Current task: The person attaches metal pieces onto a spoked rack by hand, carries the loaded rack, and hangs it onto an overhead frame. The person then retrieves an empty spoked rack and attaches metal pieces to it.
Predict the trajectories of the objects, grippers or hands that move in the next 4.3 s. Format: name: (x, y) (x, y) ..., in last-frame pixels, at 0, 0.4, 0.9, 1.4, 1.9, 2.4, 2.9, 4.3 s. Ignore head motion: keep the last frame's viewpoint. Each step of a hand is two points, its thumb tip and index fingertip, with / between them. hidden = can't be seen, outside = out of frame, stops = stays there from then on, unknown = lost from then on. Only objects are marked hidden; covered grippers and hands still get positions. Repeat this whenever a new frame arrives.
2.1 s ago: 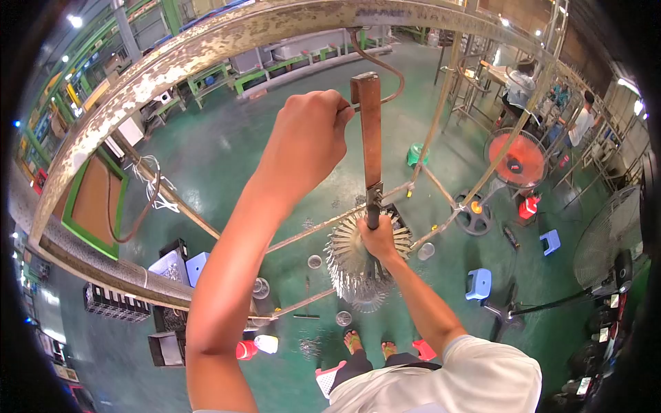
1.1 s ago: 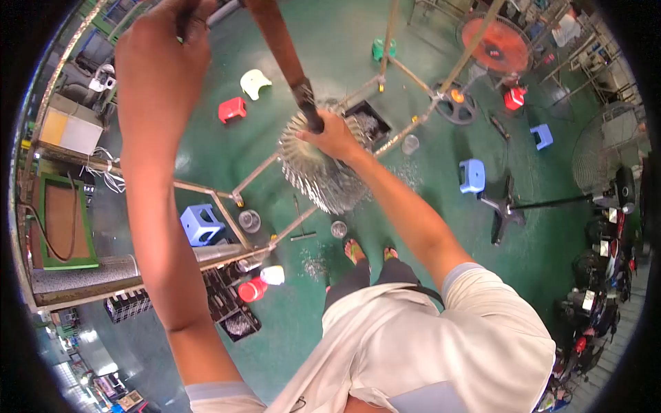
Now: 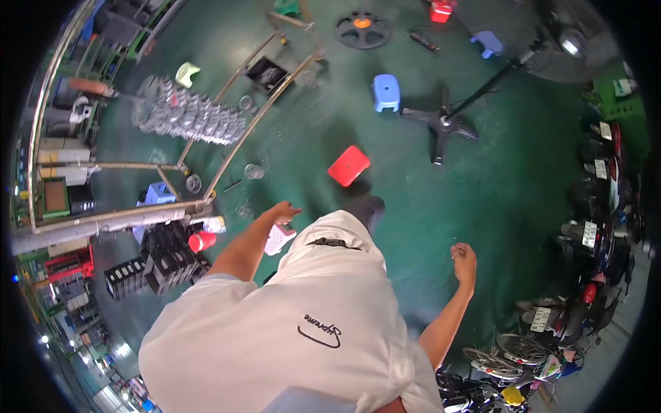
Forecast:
left hand: (301, 211)/(291, 218) (416, 165)/(409, 161) (523, 161)/(514, 160) (535, 150)/(528, 148) (584, 74)/(580, 75) (572, 64)/(570, 65) (588, 26)/(586, 26) unknown
right hand: (455, 248)/(458, 245) (453, 294)/(452, 297) (557, 250)/(554, 252) (602, 167)/(600, 168) (597, 135)/(595, 137) (604, 87)/(603, 87) (604, 56)/(603, 55) unknown

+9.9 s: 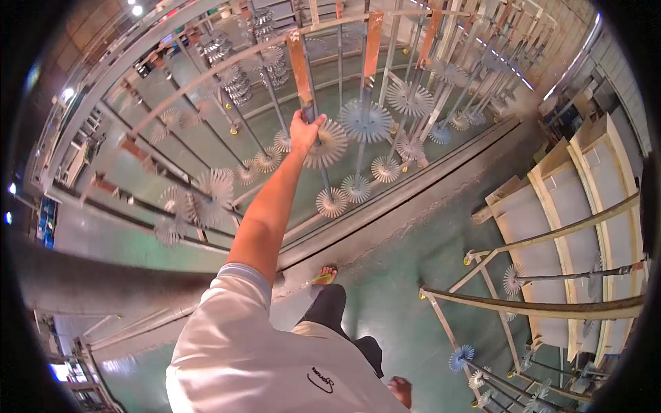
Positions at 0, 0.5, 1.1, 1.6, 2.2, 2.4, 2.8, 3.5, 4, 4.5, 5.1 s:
rack with two spoked discs and copper hook: (320, 145) (316, 141) outside hidden hidden hidden hidden hidden hidden hidden hidden
left hand: (321, 113)/(309, 116) (309, 107)/(306, 124) (448, 408)/(427, 409) outside unknown
right hand: (397, 380)/(394, 380) (357, 376)/(354, 374) outside outside outside outside unknown

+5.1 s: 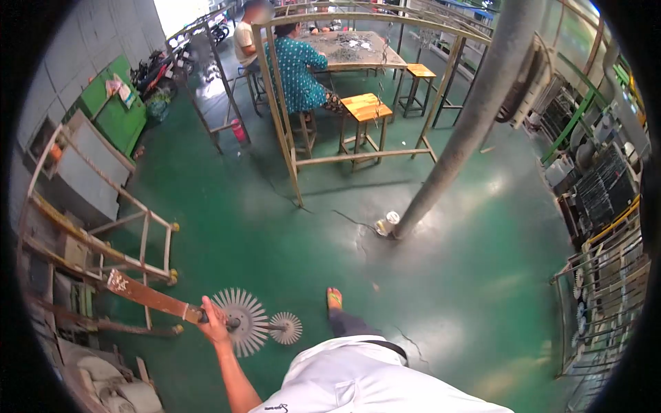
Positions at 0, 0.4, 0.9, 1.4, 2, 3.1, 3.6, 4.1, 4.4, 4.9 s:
rack with two spoked discs and copper hook: (236, 322) (222, 198) (233, 124) (244, 112) (248, 103) (249, 73) (253, 68) (257, 71) (257, 81) (259, 82)
wire string of metal pieces: hidden (369, 69) (369, 69) (387, 48) (352, 64) (292, 132) (281, 140) (281, 138) (277, 126) (280, 124)
left hand: (201, 297)/(213, 315) (192, 185)/(200, 203) (199, 113)/(207, 126) (213, 99)/(221, 109) (218, 91)/(225, 102) (222, 61)/(231, 73) (227, 57)/(235, 67) (226, 57)/(236, 67) (222, 64)/(230, 74) (225, 63)/(231, 75)
right hand: (409, 380)/(410, 385) (368, 159)/(371, 161) (375, 24)/(382, 19) (385, 17)/(388, 18) (360, 34)/(362, 34) (284, 91)/(283, 95) (275, 96)/(276, 101) (278, 94)/(276, 98) (332, 35)/(334, 34) (378, 17)/(387, 15)

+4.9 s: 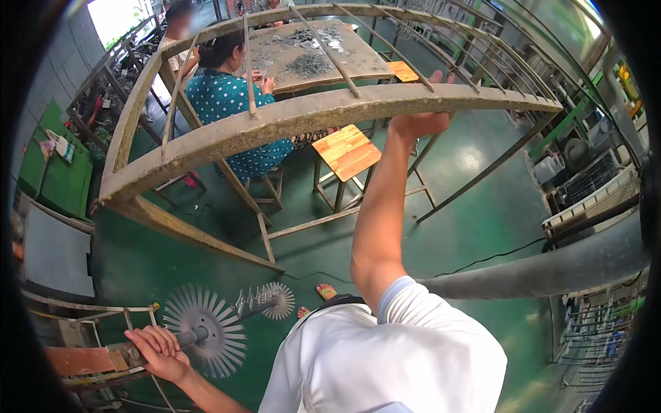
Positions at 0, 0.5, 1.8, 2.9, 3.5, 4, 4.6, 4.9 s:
rack with two spoked discs and copper hook: (202, 331) (200, 327) (178, 339) (184, 346) (141, 357) (88, 303) (61, 235) (52, 205)
wire string of metal pieces: (251, 300) (249, 299) (239, 304) (255, 313) (207, 321) (140, 295) (95, 233) (81, 206)
wire string of metal pieces: (415, 151) (377, 176) (257, 307) (254, 303) (199, 331) (128, 295) (87, 230) (74, 202)
left hand: (126, 334)/(154, 350) (126, 331)/(153, 345) (110, 345)/(144, 357) (121, 342)/(151, 355) (94, 343)/(117, 354) (60, 284)/(73, 296) (47, 222)/(51, 234) (43, 195)/(46, 204)
right hand: (430, 76)/(449, 74) (420, 68)/(420, 69) (237, 298)/(240, 300) (242, 315)/(245, 310) (291, 283)/(298, 278) (323, 315)/(325, 311) (215, 252)/(217, 255) (167, 245)/(169, 247)

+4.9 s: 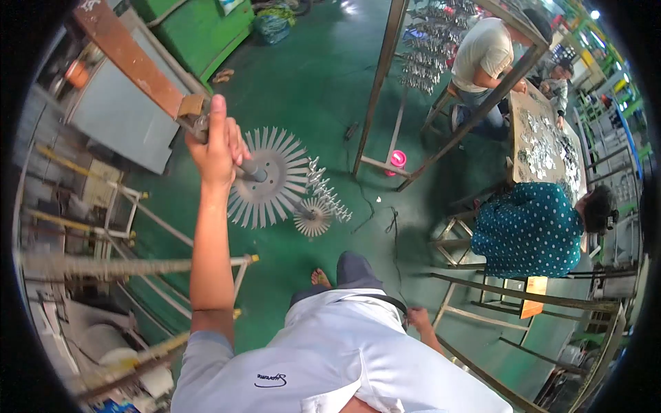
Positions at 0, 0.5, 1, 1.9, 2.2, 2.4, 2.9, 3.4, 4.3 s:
rack with two spoked discs and copper hook: (260, 177) (270, 16) outside outside outside outside stops
wire string of metal pieces: (323, 190) (297, 23) outside outside outside outside outside outside outside
wire string of metal pieces: (330, 196) (298, 25) outside outside outside outside outside outside outside
wire string of metal pieces: hidden hidden (407, 11) (407, 11) (413, 13) (417, 15) (422, 14) (418, 10) (416, 21)
left hand: (217, 101)/(219, 140) outside/(253, 1) outside outside outside outside stops
right hand: (407, 311)/(406, 313) (369, 229)/(372, 232) (351, 14)/(358, 14) outside outside outside outside outside outside

